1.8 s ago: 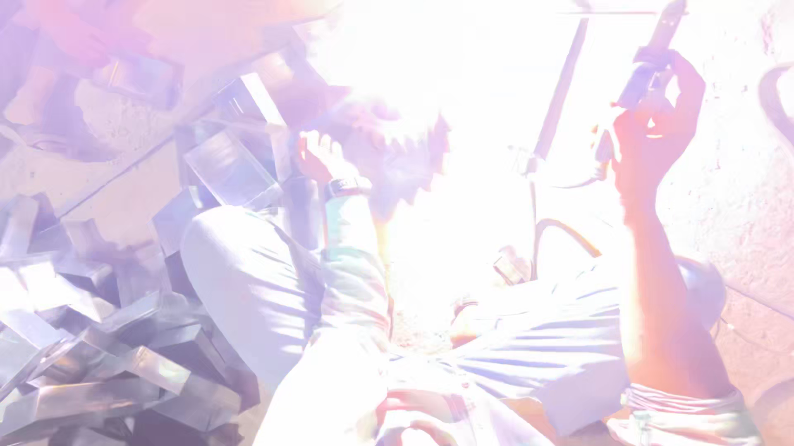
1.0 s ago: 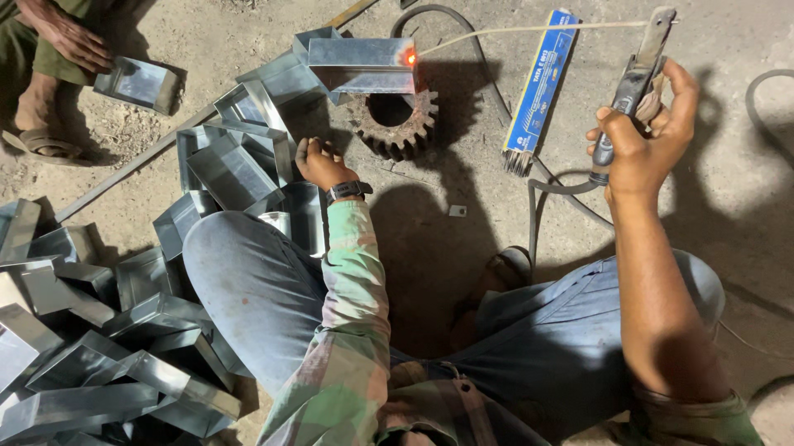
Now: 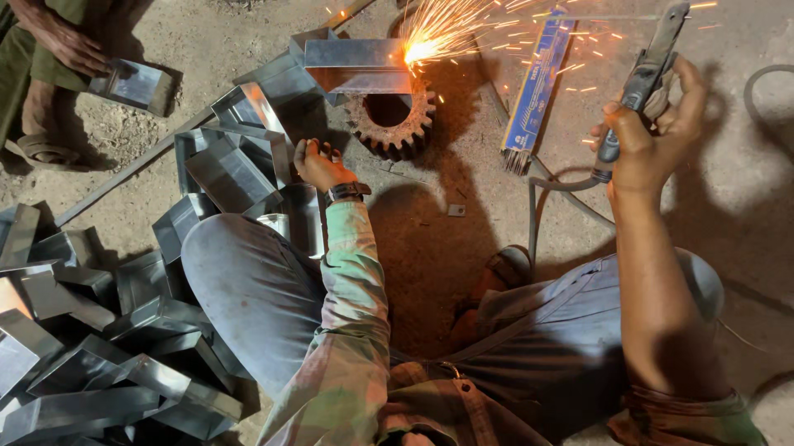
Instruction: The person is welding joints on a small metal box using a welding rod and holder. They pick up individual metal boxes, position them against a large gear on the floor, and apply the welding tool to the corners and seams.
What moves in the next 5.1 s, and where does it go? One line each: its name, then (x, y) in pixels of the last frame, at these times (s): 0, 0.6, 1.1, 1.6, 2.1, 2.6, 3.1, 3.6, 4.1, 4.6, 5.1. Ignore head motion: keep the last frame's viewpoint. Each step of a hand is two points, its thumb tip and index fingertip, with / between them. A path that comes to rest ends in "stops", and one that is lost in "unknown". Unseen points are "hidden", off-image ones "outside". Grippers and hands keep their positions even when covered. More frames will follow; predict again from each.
welding electrode holder with rod: (643, 84) (657, 86) (659, 88) (643, 93) (645, 96) (634, 100) (639, 101) (651, 99) (631, 98) stops
small sheet-metal box: (359, 66) (340, 69) (391, 87) (368, 88) stops
left hand: (313, 141)/(304, 140) (321, 55)/(319, 60) (385, 53)/(389, 47) (385, 69)/(384, 60) (294, 115)/(290, 110) (288, 111)/(285, 106) (293, 110)/(288, 105) (297, 111)/(292, 105) stops
right hand: (618, 111)/(666, 65) (632, 112)/(688, 66) (634, 112)/(690, 66) (621, 120)/(671, 74) (621, 119)/(673, 72) (614, 122)/(661, 74) (614, 123)/(662, 77) (622, 118)/(677, 71) (610, 116)/(659, 68) (611, 121)/(656, 73) (610, 123)/(656, 74)

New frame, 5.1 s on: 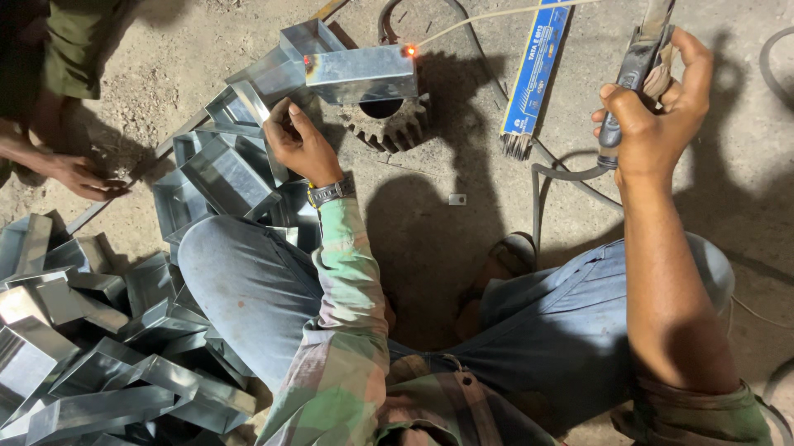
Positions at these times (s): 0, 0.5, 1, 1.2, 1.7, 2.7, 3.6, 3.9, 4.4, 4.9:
welding electrode holder with rod: (635, 71) (654, 67) (633, 69) (630, 68) (634, 70) (639, 71) (638, 70) (668, 70) (655, 80) (644, 76)
left hand: (292, 106)/(287, 102) (290, 107)/(287, 103) (290, 107)/(286, 102) (288, 108)/(284, 102) (289, 107)/(286, 102) (291, 103)/(285, 100) (292, 104)/(285, 98) (299, 103)/(295, 97) (339, 67)/(333, 53) (296, 75)/(296, 70)
right hand: (616, 95)/(663, 39) (629, 87)/(684, 34) (612, 90)/(660, 37) (615, 89)/(661, 36) (614, 93)/(662, 39) (618, 92)/(670, 37) (613, 96)/(664, 41) (641, 93)/(702, 37) (635, 94)/(686, 45) (621, 95)/(671, 42)

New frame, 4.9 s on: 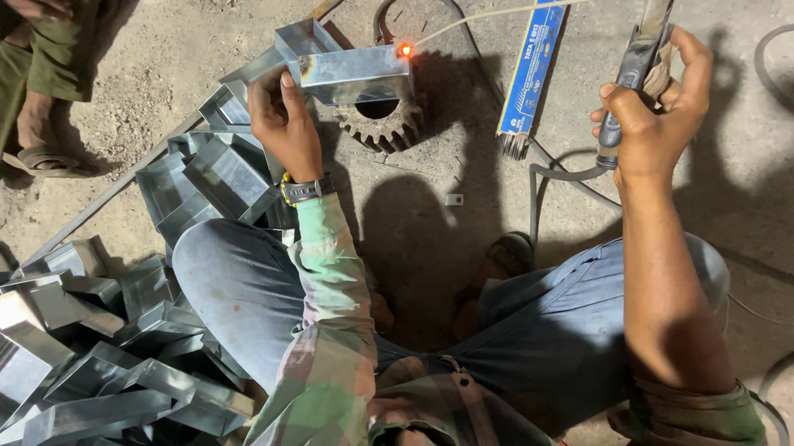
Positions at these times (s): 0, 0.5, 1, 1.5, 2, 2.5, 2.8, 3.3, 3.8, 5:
welding electrode holder with rod: (635, 71) (632, 68) (633, 65) (657, 69) (663, 68) (649, 75) (647, 73) (632, 69) (624, 68) (623, 72)
small sheet-metal box: (356, 74) (356, 74) (356, 74) (356, 74) (365, 85) (373, 103) (352, 71) (351, 60) stops
left hand: (285, 76)/(285, 70) (283, 78)/(283, 71) (286, 77)/(286, 72) (330, 78)/(319, 65) (360, 109)/(362, 102) (345, 71)/(349, 82) (341, 63)/(342, 66) (310, 107)/(308, 113) (284, 140)/(273, 141) (282, 139)/(268, 139)
right hand: (612, 90)/(662, 35) (614, 93)/(662, 34) (611, 89)/(660, 31) (634, 85)/(697, 29) (640, 89)/(696, 36) (626, 100)/(677, 47) (622, 99)/(672, 45) (610, 100)/(661, 41) (608, 94)/(653, 36) (604, 97)/(653, 38)

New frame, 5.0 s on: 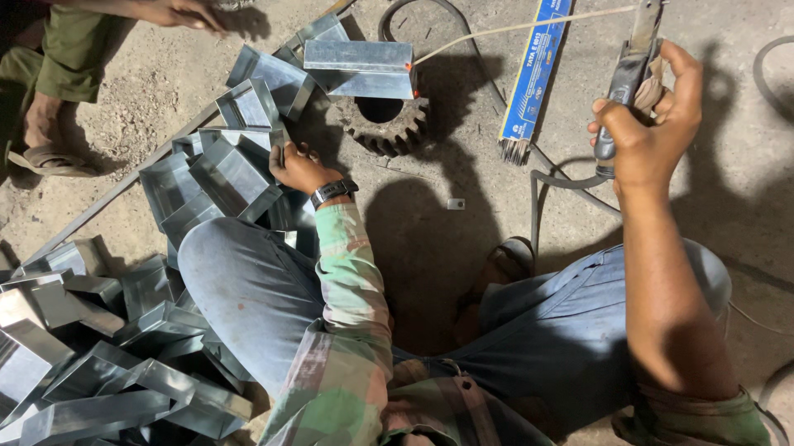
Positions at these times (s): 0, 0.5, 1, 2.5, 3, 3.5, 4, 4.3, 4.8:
welding electrode holder with rod: (627, 82) (556, 125) (657, 71) (638, 74) (656, 76) (635, 76) (630, 78) (629, 75) (645, 68)
left hand: (289, 146)/(275, 146) (293, 145)/(282, 143) (291, 142)/(283, 141) (292, 136)/(283, 137) (304, 131)/(295, 129) (304, 133)/(293, 132) (303, 134)/(293, 133) (301, 132)/(292, 133) (308, 133)/(299, 134)
right hand: (608, 106)/(656, 49) (554, 145)/(589, 93) (640, 95)/(678, 53) (614, 102)/(655, 52) (634, 96)/(682, 46) (615, 103)/(661, 47) (609, 101)/(655, 48) (608, 100)/(650, 48) (623, 90)/(670, 37)

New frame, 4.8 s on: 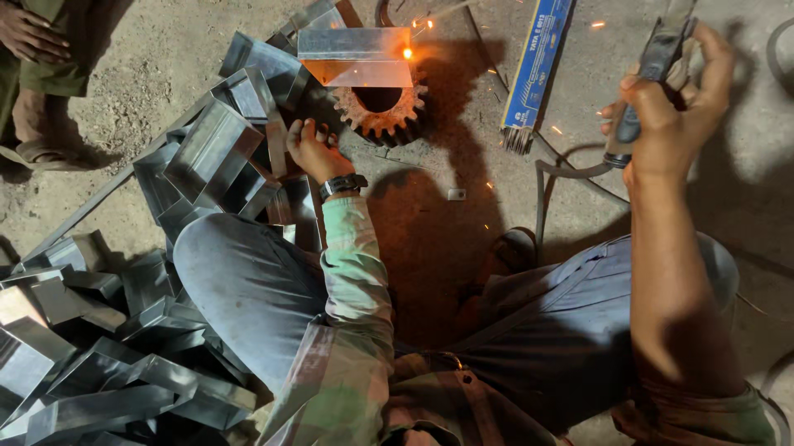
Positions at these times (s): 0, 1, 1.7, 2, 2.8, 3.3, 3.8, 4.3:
welding electrode holder with rod: (655, 66) (662, 73) (652, 79) (652, 77) (650, 76) (684, 74) (747, 54) (769, 50)
small sheet-metal box: (356, 56) (372, 78) (375, 75) (373, 68) (371, 67) (371, 67) (389, 99) hidden
left hand: (307, 122)/(297, 123) (373, 46)/(375, 41) (368, 71)/(367, 69) (346, 43)/(348, 41) (314, 18)/(310, 9) (330, 30)/(318, 13) (366, 108)/(367, 104) outside
right hand: (632, 88)/(681, 35) (642, 94)/(697, 43) (633, 99)/(680, 43) (635, 97)/(681, 40) (624, 97)/(675, 44) (667, 90)/(731, 38) (719, 75)/(788, 32) (743, 67)/outside

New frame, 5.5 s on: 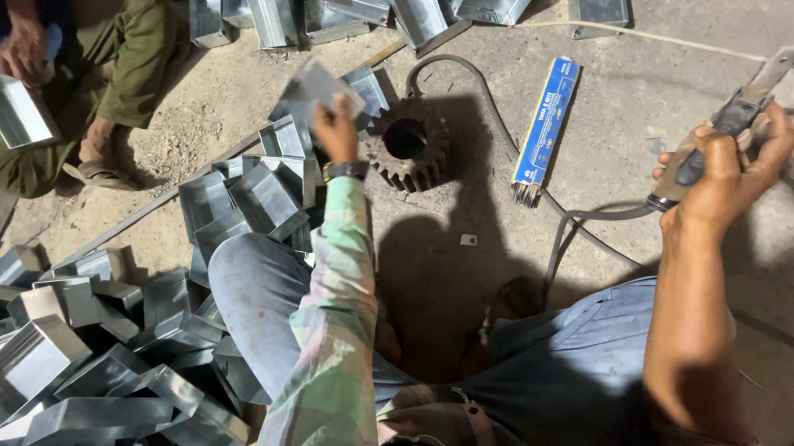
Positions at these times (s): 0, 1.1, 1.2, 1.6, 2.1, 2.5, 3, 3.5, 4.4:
welding electrode holder with rod: (726, 126) (639, 125) (640, 123) (635, 124) (635, 122) (636, 121) (652, 121) (658, 119) (642, 123)
small sheet-metal box: (318, 94) (403, 87) (403, 87) (403, 87) (403, 87) (403, 87) (403, 87) (383, 94) (404, 106)
left hand: (339, 99)/(331, 99) (326, 150)/(310, 141) (324, 148)/(306, 139) (323, 145)/(304, 135) (324, 144)/(306, 134) (327, 144)/(310, 135) (337, 144)/(323, 135) (365, 82)/(358, 80) (399, 114)/(397, 102)
right hand: (702, 145)/(757, 109) (617, 149)/(662, 104) (616, 149)/(662, 104) (613, 147)/(659, 102) (610, 148)/(656, 104) (608, 150)/(655, 106) (624, 140)/(674, 98) (633, 138)/(685, 95) (620, 144)/(671, 99)

